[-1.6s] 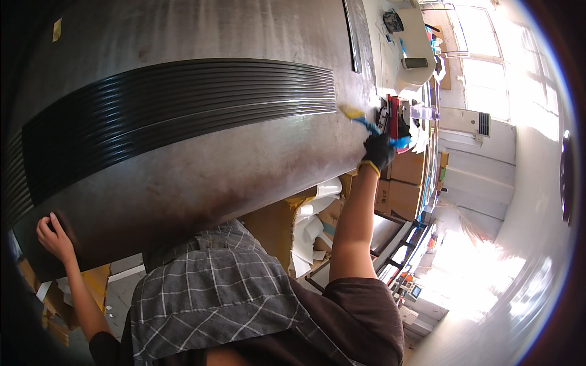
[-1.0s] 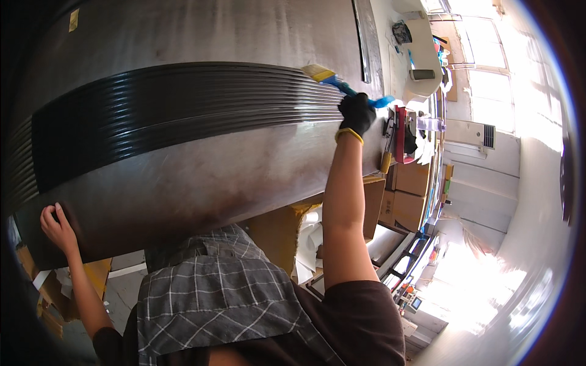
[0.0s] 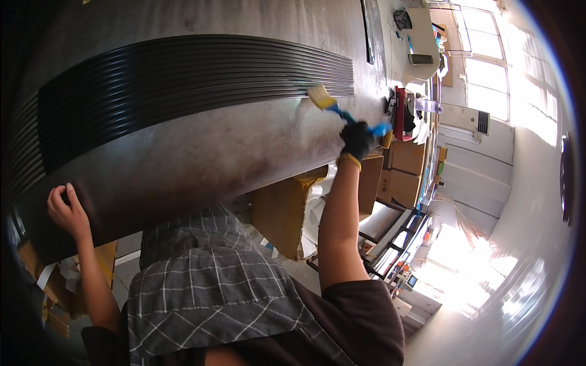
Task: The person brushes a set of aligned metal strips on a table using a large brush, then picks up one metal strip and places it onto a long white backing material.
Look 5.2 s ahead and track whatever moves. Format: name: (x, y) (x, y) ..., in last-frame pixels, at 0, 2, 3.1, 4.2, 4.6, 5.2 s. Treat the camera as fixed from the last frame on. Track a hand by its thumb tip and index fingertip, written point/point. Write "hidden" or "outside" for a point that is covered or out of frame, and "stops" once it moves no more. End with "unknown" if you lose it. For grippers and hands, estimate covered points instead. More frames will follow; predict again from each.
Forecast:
blue-handled wide brush: (337, 109) (331, 80) (289, 66) (268, 124) (255, 111) (279, 95)
left hand: (67, 185)/(62, 186) (67, 188)/(63, 187) (38, 174)/(28, 152) unknown
right hand: (345, 120)/(352, 125) (345, 96)/(345, 103) (314, 80)/(310, 89) (302, 128)/(298, 132) (287, 114)/(284, 120) (313, 102)/(308, 107)

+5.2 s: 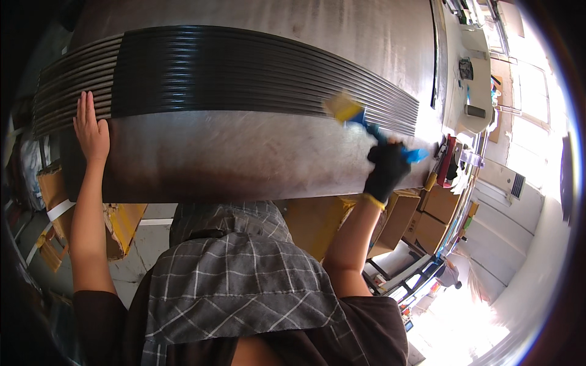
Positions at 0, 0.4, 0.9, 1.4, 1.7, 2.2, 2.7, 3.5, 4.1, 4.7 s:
blue-handled wide brush: (363, 121) (319, 132) (305, 154) (271, 113) (256, 137) (156, 120) (125, 138) (143, 110) (196, 117) (368, 150)
right hand: (390, 135)/(385, 138) (355, 139)/(351, 141) (344, 166)/(338, 168) (323, 142)/(317, 144) (308, 153)/(304, 154) (222, 134)/(225, 131) (174, 132)/(183, 125) (201, 115)/(205, 111) (245, 134)/(251, 129) (374, 162)/(372, 163)

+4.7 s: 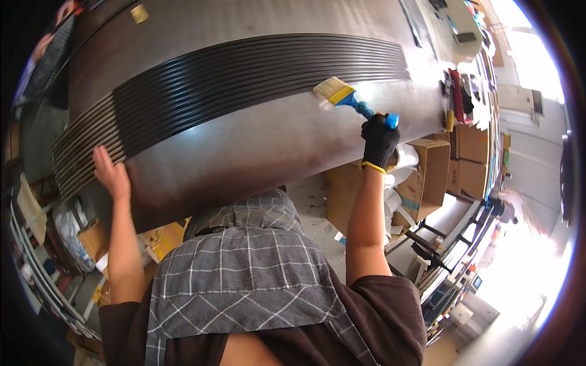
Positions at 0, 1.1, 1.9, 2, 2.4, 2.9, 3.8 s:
blue-handled wide brush: (353, 102) (445, 91) (459, 17) (453, 12) (444, 6) stops
stack of dark strips with white backing: (409, 20) (409, 20) (409, 20) (409, 20) (409, 20) (409, 20) (439, 2)
left hand: (114, 162)/(98, 147) (383, 117)/(386, 114) (422, 102)/(423, 100) (423, 103)/(423, 101) (423, 107)/(421, 103) (410, 46)/(404, 42) (445, 26)/(444, 24)
right hand: (371, 114)/(369, 116) (456, 105)/(454, 104) (460, 23)/(459, 19) (455, 18)/(454, 15) (446, 16)/(446, 9) (426, 27)/(424, 28) (442, 35)/(445, 27)

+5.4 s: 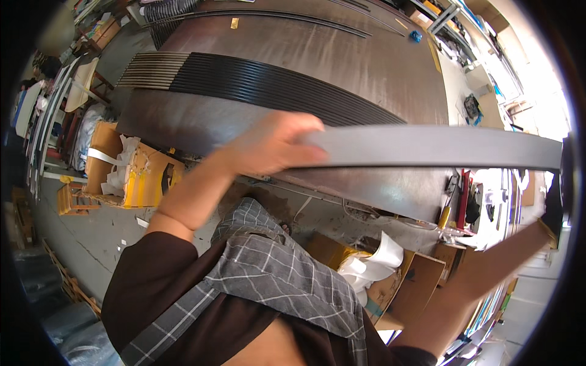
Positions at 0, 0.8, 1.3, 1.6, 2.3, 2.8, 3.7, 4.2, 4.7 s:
stack of dark strips with white backing: (430, 146) (256, 156) (232, 158) stops
long dark glossy strip: (430, 148) (257, 151) (240, 151) stops
long white backing paper: (430, 145) (258, 142) (259, 145) (259, 145) (259, 145) (264, 143) (180, 141) (163, 133) (115, 170)
left hand: (326, 158)/(315, 150) (182, 122)/(181, 115) (310, 180)/(327, 157) (338, 181)/(356, 164) (339, 177)/(359, 162) (341, 164)/(360, 158) (116, 128)/(117, 128) (149, 133)/(149, 135) (114, 155)/(109, 152)

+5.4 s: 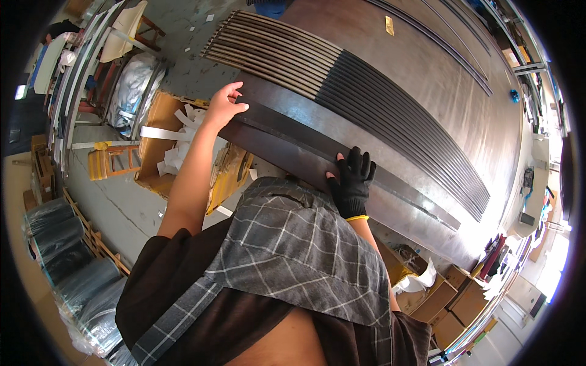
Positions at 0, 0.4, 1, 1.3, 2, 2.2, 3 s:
long dark glossy strip: (336, 152) (339, 157) (354, 117) (414, 98) (389, 140) (391, 142) (413, 119)
left hand: (246, 105)/(243, 87) (249, 98)/(248, 94) (381, 144)/(397, 115) (470, 173)/(481, 169) (397, 73)/(398, 73) (378, 73)/(379, 74) (430, 76)/(429, 77)
right hand: (331, 176)/(342, 156) (329, 176)/(341, 156) (412, 171)/(425, 167) (452, 200)/(471, 206) (466, 216)/(462, 210) (472, 218)/(466, 214) (487, 198)/(485, 201)

